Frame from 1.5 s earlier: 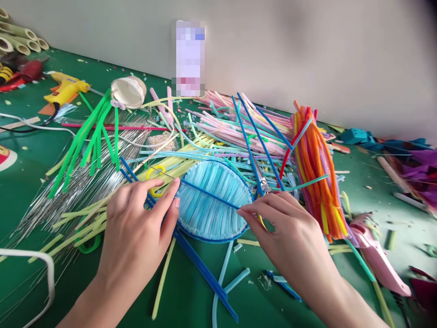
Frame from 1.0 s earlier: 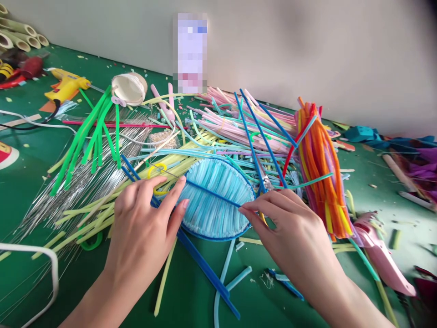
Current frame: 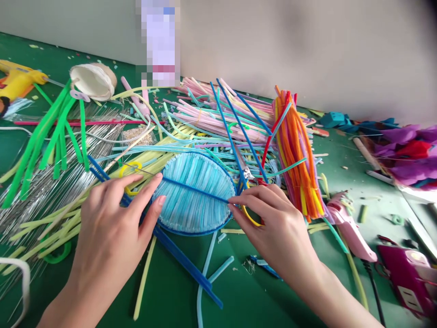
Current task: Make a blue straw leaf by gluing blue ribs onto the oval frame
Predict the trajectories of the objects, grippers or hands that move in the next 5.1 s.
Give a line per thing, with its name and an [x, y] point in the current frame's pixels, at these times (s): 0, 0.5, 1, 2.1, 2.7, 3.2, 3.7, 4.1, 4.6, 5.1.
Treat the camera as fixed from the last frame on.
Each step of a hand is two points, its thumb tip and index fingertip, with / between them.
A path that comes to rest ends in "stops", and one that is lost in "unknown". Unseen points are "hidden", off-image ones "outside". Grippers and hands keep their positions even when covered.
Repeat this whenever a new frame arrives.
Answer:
left hand: [160, 200]/[162, 176] [161, 201]/[162, 177] [161, 202]/[164, 180] [132, 208]/[139, 197] [184, 226]/[184, 218] [200, 239]/[193, 222] [201, 239]/[195, 220] [207, 246]/[204, 223] stops
right hand: [235, 204]/[230, 202] [234, 204]/[231, 203] [238, 205]/[235, 205] [243, 222]/[234, 208] [243, 223]/[237, 215] [242, 217]/[239, 210] [235, 209]/[234, 205] [238, 208]/[234, 207] [243, 213]/[240, 209] [230, 234]/[229, 224]

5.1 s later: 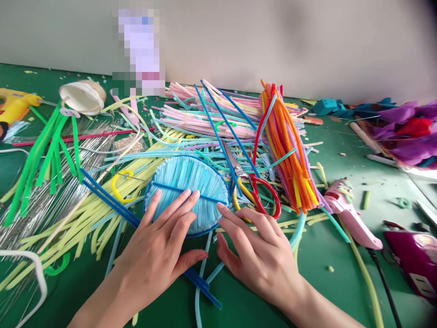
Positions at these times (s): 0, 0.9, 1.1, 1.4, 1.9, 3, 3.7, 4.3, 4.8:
right hand: [223, 233]/[220, 222] [223, 230]/[220, 218] [223, 230]/[220, 218] [226, 233]/[222, 222] [225, 227]/[223, 217] [275, 203]/[273, 202] [235, 208]/[231, 201] [252, 201]/[250, 204] [233, 208]/[233, 202]

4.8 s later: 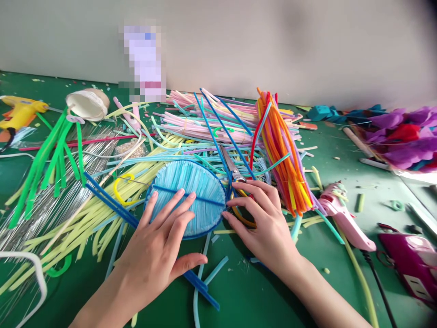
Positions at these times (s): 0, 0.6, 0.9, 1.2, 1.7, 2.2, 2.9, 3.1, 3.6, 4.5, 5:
left hand: [199, 245]/[196, 221] [200, 247]/[196, 219] [200, 247]/[197, 219] [202, 251]/[197, 218] [203, 252]/[197, 218] [199, 245]/[198, 217] [199, 247]/[197, 219] [199, 247]/[197, 219] [203, 253]/[198, 217] [208, 257]/[205, 214] [198, 248]/[191, 210]
right hand: [230, 211]/[230, 205] [236, 204]/[233, 204] [238, 204]/[238, 198] [230, 216]/[229, 203] [232, 216]/[228, 204] [234, 211]/[234, 206] [236, 208]/[233, 208] [240, 208]/[238, 211] [226, 222]/[224, 217] [212, 237]/[211, 231] [216, 233]/[220, 230]

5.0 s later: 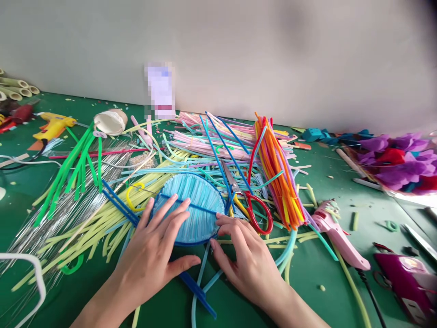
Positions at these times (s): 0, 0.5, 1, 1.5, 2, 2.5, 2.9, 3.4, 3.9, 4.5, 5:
dark blue pipe-cleaner rib with wire tip: [190, 205] [192, 206] [193, 206] [193, 205] [192, 205] [192, 205] [191, 205] [168, 202] stops
left hand: [198, 255]/[193, 218] [195, 256]/[188, 214] [195, 255]/[187, 214] [195, 255]/[188, 214] [195, 254]/[191, 217] [195, 254]/[191, 217] [195, 253]/[191, 217] [208, 249]/[218, 222] [224, 226]/[226, 210] [206, 219]/[216, 225] [221, 230]/[231, 235]
right hand: [216, 241]/[219, 238] [215, 242]/[221, 245] [215, 242]/[220, 244] [220, 239]/[224, 242] [222, 241]/[222, 245] [237, 228]/[235, 220] [230, 222]/[223, 215] [239, 241]/[236, 241] [245, 219]/[223, 209] [252, 218]/[229, 209] [231, 233]/[216, 219]

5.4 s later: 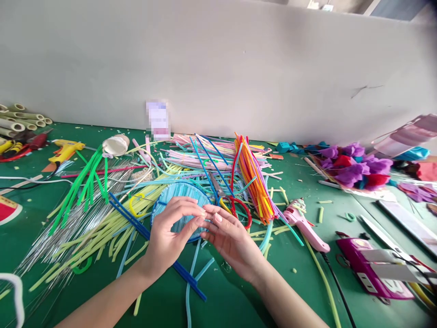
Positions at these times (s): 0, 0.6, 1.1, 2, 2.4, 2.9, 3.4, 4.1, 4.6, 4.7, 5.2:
left hand: [200, 217]/[205, 217] [203, 220]/[206, 223] [207, 224]/[211, 224] [204, 224]/[210, 227] [199, 219]/[206, 224] [203, 223]/[210, 223] [201, 220]/[204, 225] [197, 209]/[198, 210] stops
right hand: [213, 215]/[204, 208] [211, 217]/[204, 210] [211, 218]/[204, 211] [209, 219]/[202, 214] [209, 221]/[201, 214] [208, 223]/[202, 214] [213, 220]/[203, 211] [216, 214]/[201, 209] stops

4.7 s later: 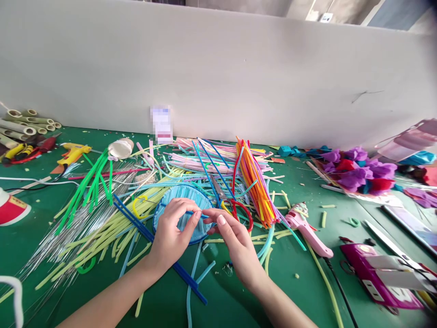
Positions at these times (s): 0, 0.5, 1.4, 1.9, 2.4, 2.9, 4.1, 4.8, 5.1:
left hand: [199, 213]/[201, 216] [199, 214]/[202, 214] [194, 211]/[196, 215] [185, 211]/[189, 213] [203, 213]/[203, 216] [198, 209]/[200, 216] [185, 199]/[185, 226] [215, 234]/[221, 226] [213, 234]/[216, 237]
right hand: [219, 214]/[204, 211] [220, 215]/[204, 211] [230, 207]/[209, 210] [229, 205]/[209, 211] [233, 209]/[213, 209] [245, 205]/[221, 201] [251, 198]/[235, 221] [230, 218]/[209, 301] [214, 219]/[196, 307]

